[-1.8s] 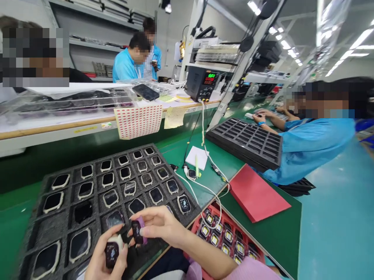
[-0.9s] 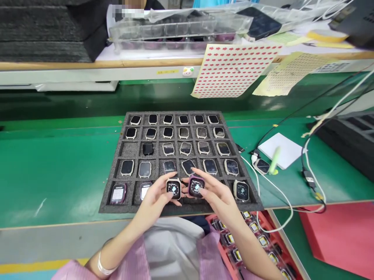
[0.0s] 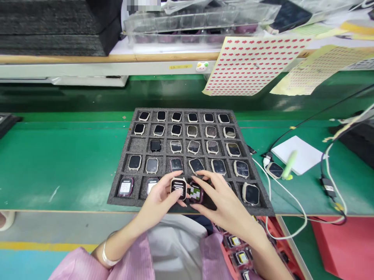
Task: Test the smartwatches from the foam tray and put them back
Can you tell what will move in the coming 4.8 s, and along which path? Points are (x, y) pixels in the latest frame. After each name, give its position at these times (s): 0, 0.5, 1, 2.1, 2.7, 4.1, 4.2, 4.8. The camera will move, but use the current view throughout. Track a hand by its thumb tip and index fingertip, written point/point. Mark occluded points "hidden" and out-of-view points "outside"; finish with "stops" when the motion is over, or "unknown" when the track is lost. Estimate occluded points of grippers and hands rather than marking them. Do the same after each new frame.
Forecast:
cream-cased smartwatch: (179, 188) (179, 188) (175, 188) (159, 193) stops
purple smartwatch: (196, 191) (193, 201) stops
cream-cased smartwatch: hidden (224, 193) (224, 193) (218, 202) (222, 205) (216, 205) (216, 207) (216, 208)
cream-cased smartwatch: (251, 194) (251, 194) (251, 194) hidden (273, 220) (264, 206) (262, 207) (259, 208)
left hand: (183, 189)/(183, 171) (182, 187)/(184, 172) (184, 199)/(179, 175) (217, 204)/(217, 196) (213, 208)/(218, 196) (221, 208)/(224, 198) (220, 209)/(224, 201) (218, 209)/(222, 203)
right hand: (197, 200)/(192, 178) (232, 187)/(230, 180) (251, 185)/(246, 186) unknown

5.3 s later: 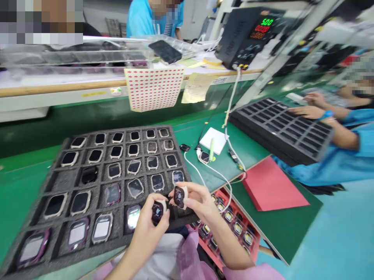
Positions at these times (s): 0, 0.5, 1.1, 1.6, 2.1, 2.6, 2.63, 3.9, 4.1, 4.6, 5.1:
cream-cased smartwatch: (159, 212) (157, 215) (160, 209) (163, 205) (161, 205) (158, 207) (158, 207) (161, 207) (161, 208) (162, 201) (166, 201)
left hand: (166, 209)/(166, 200) (170, 210)/(166, 206) (173, 206)/(166, 197) (160, 201)/(166, 190) (160, 204)/(163, 191) (168, 208)/(163, 196) (168, 209)/(163, 196) (167, 211)/(169, 198) (167, 211)/(169, 198) (169, 208)/(169, 194) (173, 208)/(174, 196)
right hand: (185, 201)/(177, 184) (185, 206)/(177, 188) (189, 201)/(181, 186) (190, 198)/(185, 178) (190, 196)/(184, 179) (187, 197)/(181, 181) (187, 198)/(181, 182) (184, 200)/(176, 184) (183, 199)/(176, 185) (184, 201)/(177, 185) (192, 198)/(182, 184)

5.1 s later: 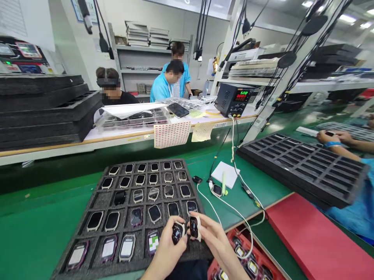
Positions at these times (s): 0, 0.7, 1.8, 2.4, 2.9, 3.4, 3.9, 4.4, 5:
cream-cased smartwatch: (195, 227) (193, 225) (193, 227) (194, 235) stops
cream-cased smartwatch: (192, 207) (192, 207) (192, 207) (192, 207) (187, 207) (194, 204) (191, 190) (191, 192) (188, 197)
cream-cased smartwatch: (173, 209) (173, 209) (173, 209) (173, 209) (173, 209) (173, 209) (173, 209) (177, 211) (172, 200)
left hand: (184, 236)/(185, 225) (179, 227)/(176, 213) (177, 228)/(177, 214) (179, 225)/(178, 216) (181, 228)/(179, 216) (187, 253)/(178, 213) (176, 209)/(175, 202) (175, 212)/(178, 206) (177, 194)/(175, 193)
right hand: (200, 224)/(192, 212) (198, 219)/(190, 205) (190, 230)/(189, 205) (195, 234)/(190, 212) (187, 208)/(183, 201) (190, 203)/(189, 204) (193, 188)/(189, 177) (193, 189)/(187, 180) (192, 195)/(185, 186)

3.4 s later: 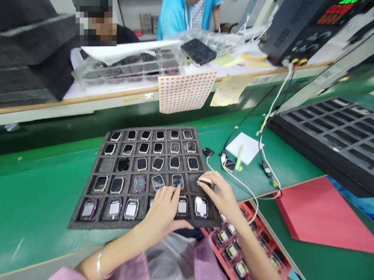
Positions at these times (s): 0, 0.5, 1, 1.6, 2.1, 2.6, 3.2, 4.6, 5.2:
cream-cased smartwatch: (205, 181) (203, 168) (203, 171) (199, 175) (196, 178) stops
cream-cased smartwatch: (178, 181) (178, 181) (184, 186) (179, 177) (176, 180) (175, 177) (175, 177) (174, 176) (175, 173)
left hand: (190, 224)/(184, 188) (183, 182)/(183, 175) (181, 184)/(185, 179) (185, 171)/(184, 167) (181, 185)/(182, 175) (181, 183)/(182, 172) (180, 184)/(184, 174) (179, 182)/(182, 172) (176, 178)/(179, 166)
right hand: (200, 181)/(199, 181) (207, 168)/(203, 153) (207, 169)/(200, 156) (204, 174)/(197, 162) (200, 180)/(193, 166) (197, 180)/(192, 166) (198, 180)/(192, 167) (197, 181)/(191, 169) (198, 178)/(193, 162)

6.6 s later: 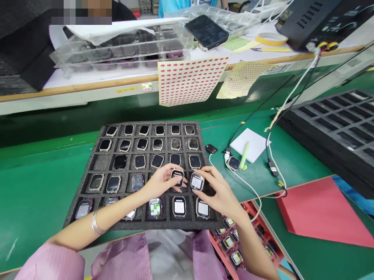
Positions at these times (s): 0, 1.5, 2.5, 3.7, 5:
cream-cased smartwatch: (197, 181) hidden (206, 190) stops
cream-cased smartwatch: (177, 177) (179, 193) (136, 168) (150, 179) (152, 179)
cream-cased smartwatch: (155, 181) (155, 181) (159, 196) (167, 180) (173, 184)
left hand: (185, 177)/(183, 171) (188, 203)/(186, 186) (144, 170)/(145, 159) (157, 182)/(158, 175) (159, 184)/(159, 177)
right hand: (197, 188)/(193, 171) (189, 200)/(190, 207) (160, 199)/(161, 196) (172, 179)/(165, 167) (174, 184)/(169, 172)

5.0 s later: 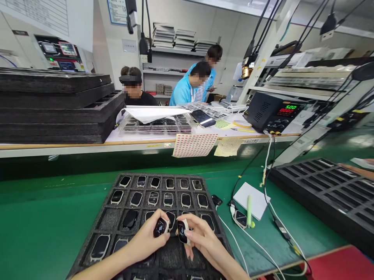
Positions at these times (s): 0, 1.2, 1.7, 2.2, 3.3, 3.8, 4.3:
cream-cased smartwatch: (161, 227) (162, 225) (161, 227) (161, 228) (164, 235) (153, 213) (132, 208)
cream-cased smartwatch: (183, 231) (179, 227) (180, 227) (180, 229) (186, 243) stops
left hand: (167, 234)/(167, 225) (167, 237)/(167, 211) (162, 232)/(168, 216) (163, 234)/(168, 219) (170, 237)/(171, 227) (161, 216)/(161, 205) (138, 207)/(139, 198)
right hand: (185, 230)/(179, 219) (183, 228)/(175, 213) (181, 229)/(176, 215) (178, 229)/(175, 216) (196, 253)/(190, 234) (170, 250)/(159, 245) (144, 250)/(145, 245)

